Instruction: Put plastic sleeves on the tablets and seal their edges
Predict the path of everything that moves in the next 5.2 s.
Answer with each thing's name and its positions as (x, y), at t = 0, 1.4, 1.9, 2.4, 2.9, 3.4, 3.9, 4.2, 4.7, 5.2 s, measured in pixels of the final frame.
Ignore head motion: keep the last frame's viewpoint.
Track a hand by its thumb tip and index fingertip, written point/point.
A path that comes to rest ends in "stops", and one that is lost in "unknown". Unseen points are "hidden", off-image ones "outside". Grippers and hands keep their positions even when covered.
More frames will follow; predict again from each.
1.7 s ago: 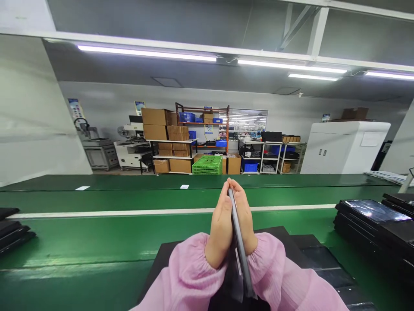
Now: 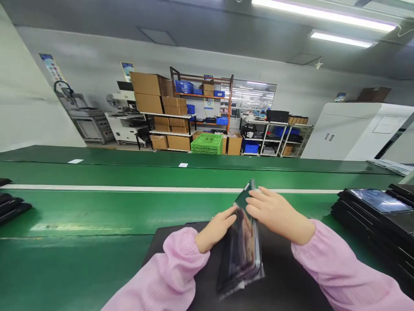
gray tablet: (242, 242) hidden hidden (221, 263) (255, 247) (266, 243) (275, 240) (256, 186) (242, 205) (239, 203)
black foam tray: (217, 272) (217, 272) (217, 272) (217, 272) (217, 272) (217, 272) (224, 240) (232, 181) (229, 203) (226, 203)
clear plastic sleeve: hidden (162, 305) (162, 305) (211, 282) (253, 249) hidden hidden hidden hidden hidden

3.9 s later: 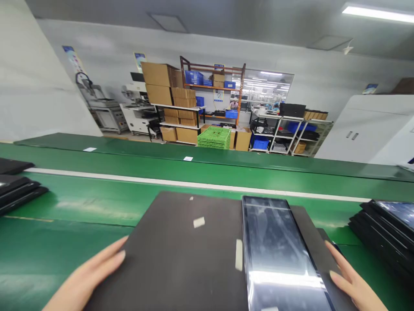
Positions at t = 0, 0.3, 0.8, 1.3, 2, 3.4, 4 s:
gray tablet: (279, 255) (262, 187) (245, 205) (242, 204) stops
black foam tray: (217, 255) (233, 182) (231, 203) (227, 203) stops
clear plastic sleeve with white label: hidden (192, 276) (192, 276) (192, 276) outside (160, 304) (161, 288)
left hand: (124, 246)/(130, 239) (147, 198)/(159, 193) (130, 274)/(131, 269) outside outside (176, 253)/(178, 253) (169, 243)/(165, 220)
right hand: (328, 262)/(323, 244) (295, 199)/(294, 191) (263, 206)/(263, 202) (256, 196)/(253, 196) (214, 227)/(212, 227) outside/(200, 233) (211, 245)/(218, 224)

